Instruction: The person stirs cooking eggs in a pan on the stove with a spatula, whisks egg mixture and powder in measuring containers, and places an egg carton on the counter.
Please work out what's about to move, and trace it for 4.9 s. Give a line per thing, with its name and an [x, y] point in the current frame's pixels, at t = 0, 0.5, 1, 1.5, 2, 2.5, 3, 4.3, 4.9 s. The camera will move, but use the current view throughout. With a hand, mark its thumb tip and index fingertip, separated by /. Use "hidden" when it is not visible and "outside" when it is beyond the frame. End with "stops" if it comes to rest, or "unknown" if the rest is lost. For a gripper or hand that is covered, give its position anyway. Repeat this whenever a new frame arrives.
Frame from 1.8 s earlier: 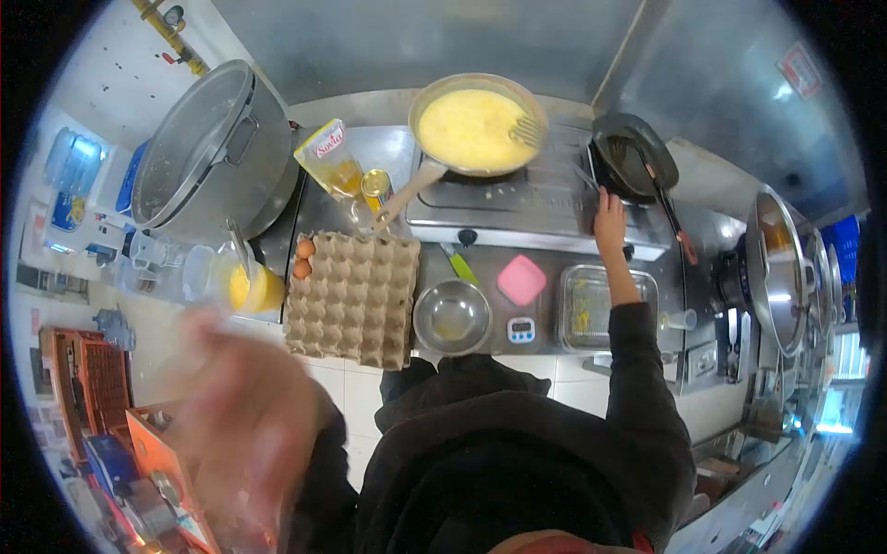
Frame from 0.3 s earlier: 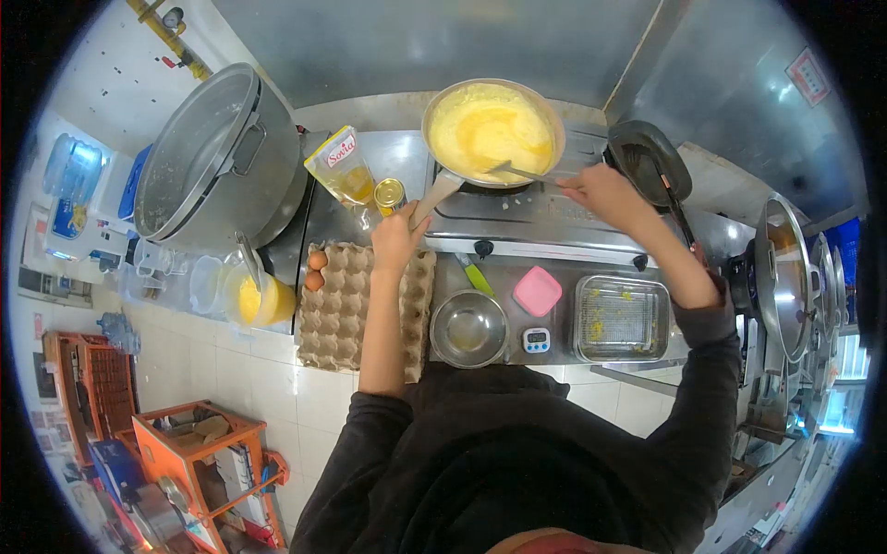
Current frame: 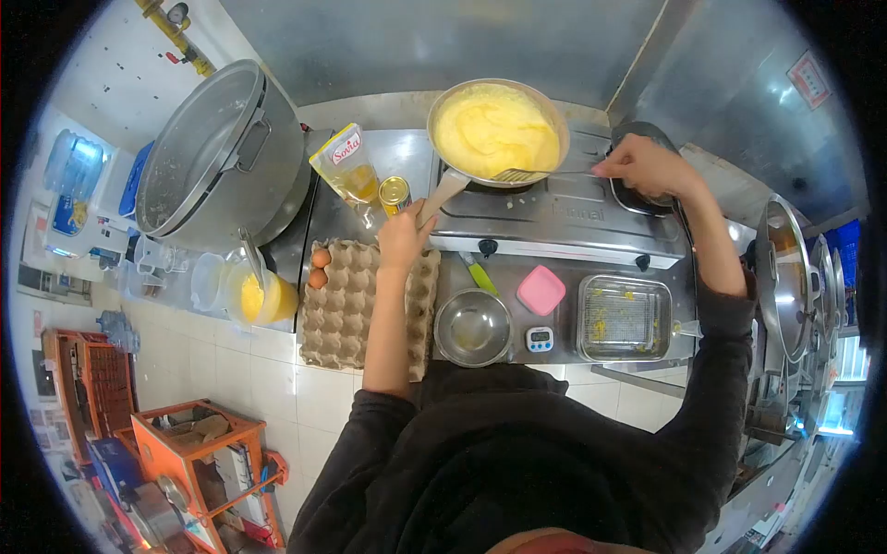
metal slotted spatula: [541, 173] [478, 136] [527, 166] [580, 148] [523, 103] [552, 127] [503, 141] [539, 182] [395, 258]
right hand: [595, 171]/[621, 187] [491, 162]/[499, 169] [551, 195]/[556, 197] [585, 189]/[588, 187] [559, 142]/[553, 128] [607, 130]/[607, 129] [512, 168]/[514, 186] [563, 173]/[577, 174] [535, 181]/[542, 176]

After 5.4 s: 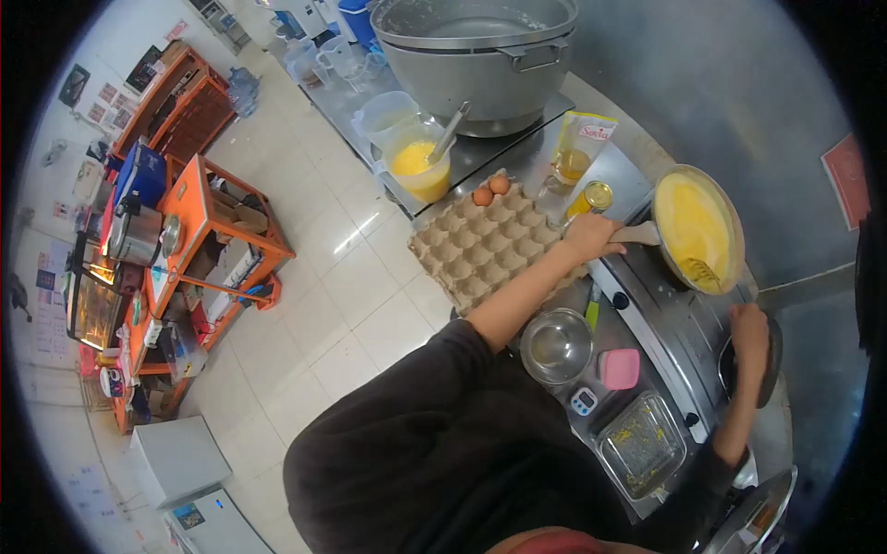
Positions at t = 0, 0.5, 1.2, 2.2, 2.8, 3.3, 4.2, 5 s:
metal slotted spatula: [718, 287] [696, 231] [712, 269] [724, 306] [705, 232] [728, 297] [724, 298] [723, 304]
right hand: [736, 307]/[743, 316] [701, 262]/[704, 271] [711, 296]/[713, 307] [732, 337]/[733, 341] [705, 265]/[707, 272] [741, 352]/[744, 340] [712, 366]/[716, 356] [716, 364]/[729, 354]

